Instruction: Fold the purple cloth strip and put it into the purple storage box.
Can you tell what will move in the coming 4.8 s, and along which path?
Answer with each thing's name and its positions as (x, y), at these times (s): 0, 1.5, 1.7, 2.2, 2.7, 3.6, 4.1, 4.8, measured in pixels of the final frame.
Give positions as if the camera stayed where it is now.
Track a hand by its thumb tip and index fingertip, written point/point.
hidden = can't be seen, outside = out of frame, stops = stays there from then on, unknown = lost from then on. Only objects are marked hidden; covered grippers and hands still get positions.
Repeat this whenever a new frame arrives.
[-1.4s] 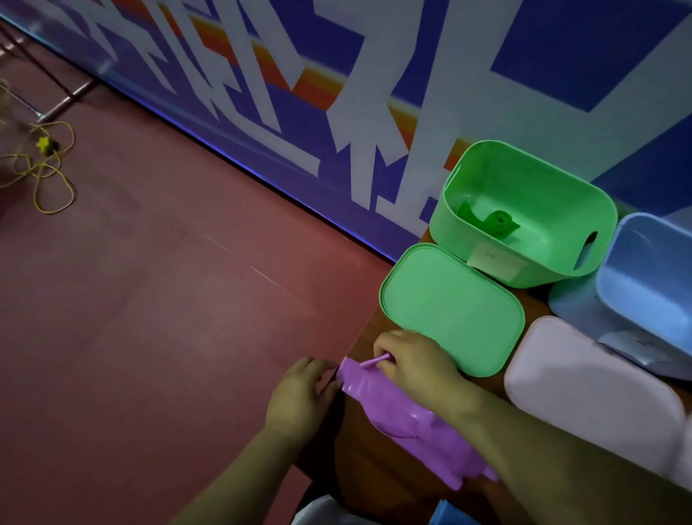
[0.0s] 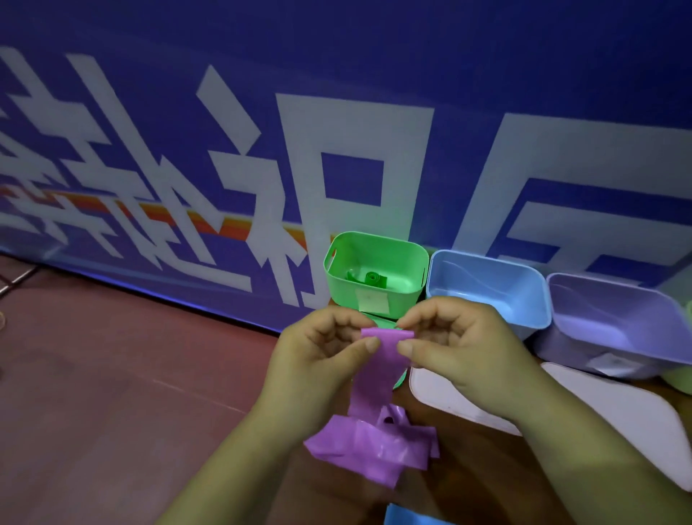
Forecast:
purple cloth strip: (378, 377) (253, 489) (258, 476) (315, 434) (387, 431) (482, 441) (467, 435) (411, 413)
purple cloth strip: hidden (334, 447) (339, 434) (386, 401) (445, 410) hidden hidden hidden
left hand: (373, 344)/(372, 330) (239, 446)/(239, 447) (244, 432)/(244, 432) (316, 387)/(319, 384) (378, 399)/(383, 397) (477, 381)/(475, 362) (467, 378)/(460, 356) (405, 378)/(406, 356)
right hand: (392, 351)/(397, 329) (281, 414)/(284, 411) (296, 407)/(298, 403) (384, 361)/(387, 358) (450, 365)/(455, 361) (512, 384)/(515, 380) (503, 387)/(495, 377) (429, 387)/(429, 371)

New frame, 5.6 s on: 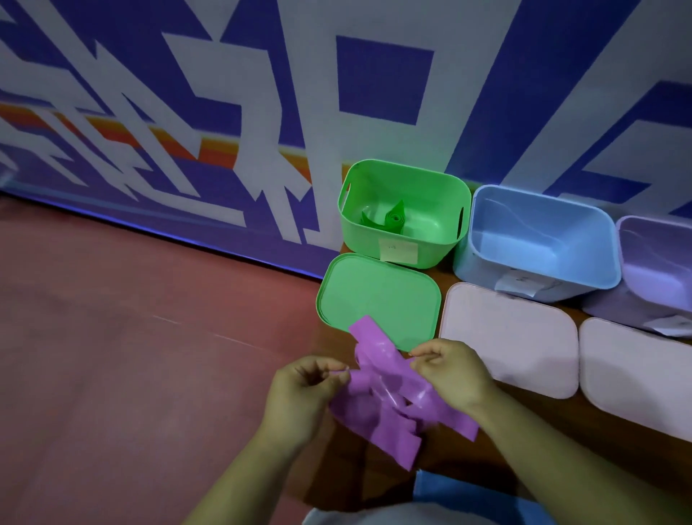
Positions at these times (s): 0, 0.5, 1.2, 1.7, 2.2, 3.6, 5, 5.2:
purple cloth strip: (368, 417) (353, 397) (395, 405) (505, 483) outside (546, 524) (356, 415) (364, 421)
purple cloth strip: (405, 377) (399, 376) (444, 386) (520, 433) (565, 459) hidden hidden hidden
left hand: (344, 379)/(345, 374) (321, 352)/(320, 343) (389, 362)/(386, 350) (503, 461)/(495, 415) (552, 487)/(531, 437) (548, 464)/(547, 409) (349, 369)/(352, 363) (358, 372)/(365, 366)
right hand: (414, 366)/(408, 359) (361, 324)/(360, 311) (425, 343)/(428, 341) (521, 412)/(522, 415) (571, 426)/(567, 426) (608, 483)/(594, 475) (443, 410)/(450, 389) (439, 410)/(449, 387)

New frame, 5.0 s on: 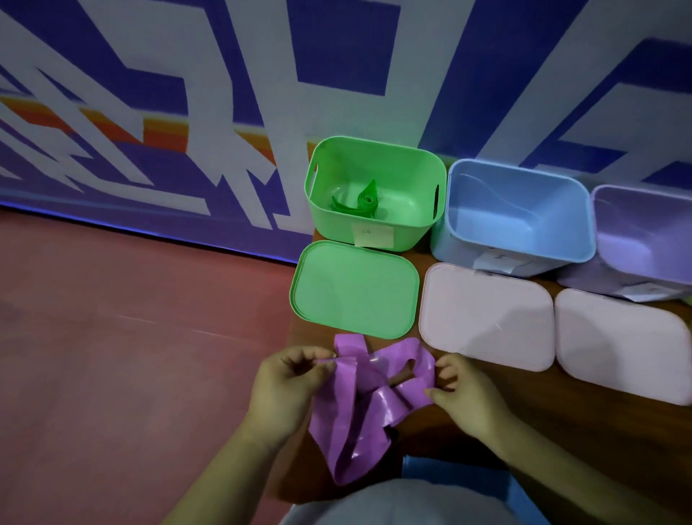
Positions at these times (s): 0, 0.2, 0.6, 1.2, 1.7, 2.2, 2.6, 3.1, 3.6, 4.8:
purple cloth strip: (338, 417) (347, 422) (359, 444) (450, 470) (643, 524) outside (687, 518) (565, 428) (535, 451) (469, 400)
purple cloth strip: (405, 373) (408, 373) (423, 383) (548, 409) (685, 435) hidden hidden hidden hidden hidden
purple cloth strip: hidden hidden hidden hidden hidden hidden hidden hidden (541, 406) (542, 383)
left hand: (328, 368)/(332, 362) (338, 371)/(344, 365) (350, 387)/(357, 380) (445, 418)/(452, 408) (642, 486)/(662, 467) outside (668, 436)/outside (645, 425)/outside (498, 390)/(523, 395) (425, 339)/(452, 333)
right hand: (427, 396)/(434, 375) (423, 396)/(432, 372) (458, 393)/(460, 385) (577, 367)/(562, 340) outside outside outside (541, 425)/(516, 352) (561, 426)/(557, 398) (577, 405)/(565, 381)

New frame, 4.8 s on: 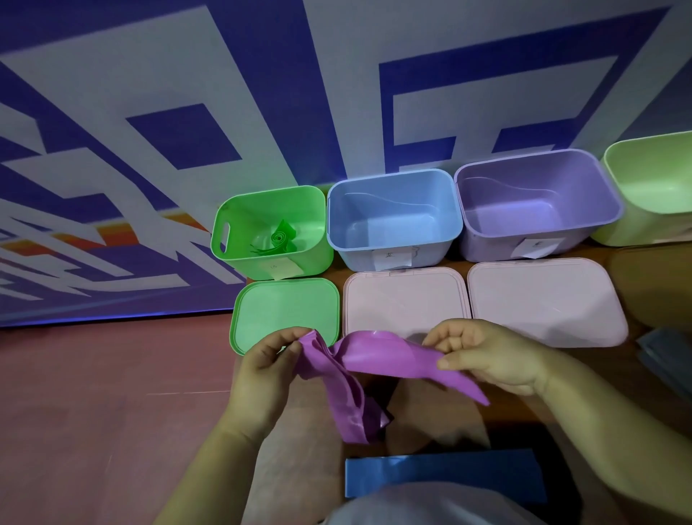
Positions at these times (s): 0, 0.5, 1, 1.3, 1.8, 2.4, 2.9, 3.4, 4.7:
purple cloth strip: (341, 390) (345, 376) (341, 378) (344, 377) (345, 377) (348, 378) (351, 376) (353, 378) (352, 369)
purple cloth strip: (405, 358) (399, 360) (390, 350) (388, 341) (389, 343) (392, 335) (396, 330) stops
left hand: (295, 346)/(312, 335) (286, 335)/(297, 323) (281, 338)/(294, 325) (282, 337)/(295, 324) (285, 341)/(298, 329) (291, 343)/(306, 331) (296, 344)/(311, 332) (294, 347)/(309, 335) (296, 338)/(310, 325)
right hand: (438, 371)/(424, 351) (435, 380)/(423, 352) (423, 387)/(410, 351) (432, 355)/(430, 342) (420, 359)/(435, 349) (442, 328)/(440, 336) (448, 317)/(445, 310) (452, 316)/(450, 290) (448, 311)/(441, 300)

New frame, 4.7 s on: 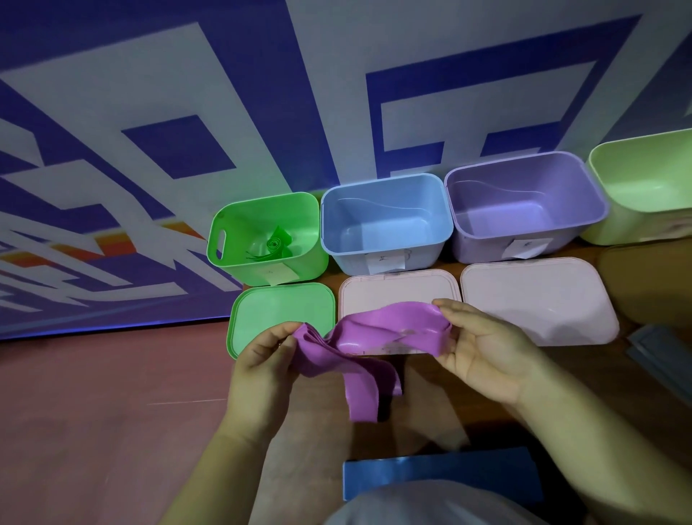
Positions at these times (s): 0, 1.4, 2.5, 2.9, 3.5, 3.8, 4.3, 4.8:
purple cloth strip: (346, 370) (338, 368) (332, 368) (329, 366) (328, 367) (327, 367) (330, 370) (336, 373)
purple cloth strip: (390, 328) (390, 335) (395, 334) (395, 340) (402, 340) (397, 343) (400, 341) (415, 323)
left hand: (291, 341)/(304, 328) (286, 335)/(298, 323) (276, 341)/(286, 327) (280, 342)/(289, 328) (283, 345)/(293, 333) (281, 346)/(290, 333) (279, 347)/(290, 332) (292, 348)/(308, 341)
right hand: (438, 311)/(431, 300) (436, 336)/(437, 300) (459, 336)/(457, 322) (454, 343)/(454, 325) (468, 330)/(465, 307) (450, 342)/(450, 313) (468, 336)/(466, 324) (481, 301)/(492, 280)

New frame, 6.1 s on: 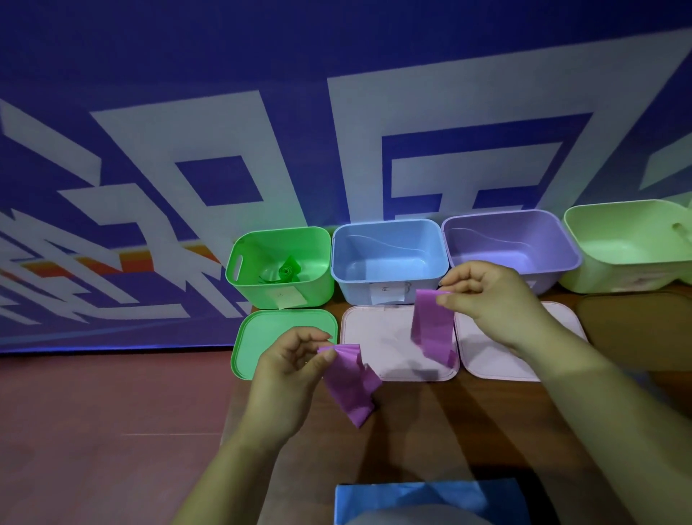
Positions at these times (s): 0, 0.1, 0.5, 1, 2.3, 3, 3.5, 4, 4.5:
purple cloth strip: (350, 382) (353, 383) (365, 388) (379, 390) (359, 428) (402, 414) (536, 374) (542, 367) (542, 368)
purple cloth strip: (434, 326) (428, 329) (417, 330) hidden hidden hidden hidden hidden hidden
left hand: (331, 355)/(329, 343) (340, 355)/(338, 343) (362, 348)/(359, 324) (370, 346)/(362, 332) (353, 361)/(344, 342) (391, 359)/(394, 334) (512, 320)/(526, 298) (537, 322)/(547, 286) (537, 322)/(540, 285)
right hand: (438, 301)/(442, 286) (436, 301)/(441, 287) (412, 296)/(418, 283) (397, 323)/(396, 315) (369, 356)/(370, 345) (416, 339)/(416, 332) (540, 337)/(547, 296) (560, 309)/(552, 286) (552, 295)/(553, 289)

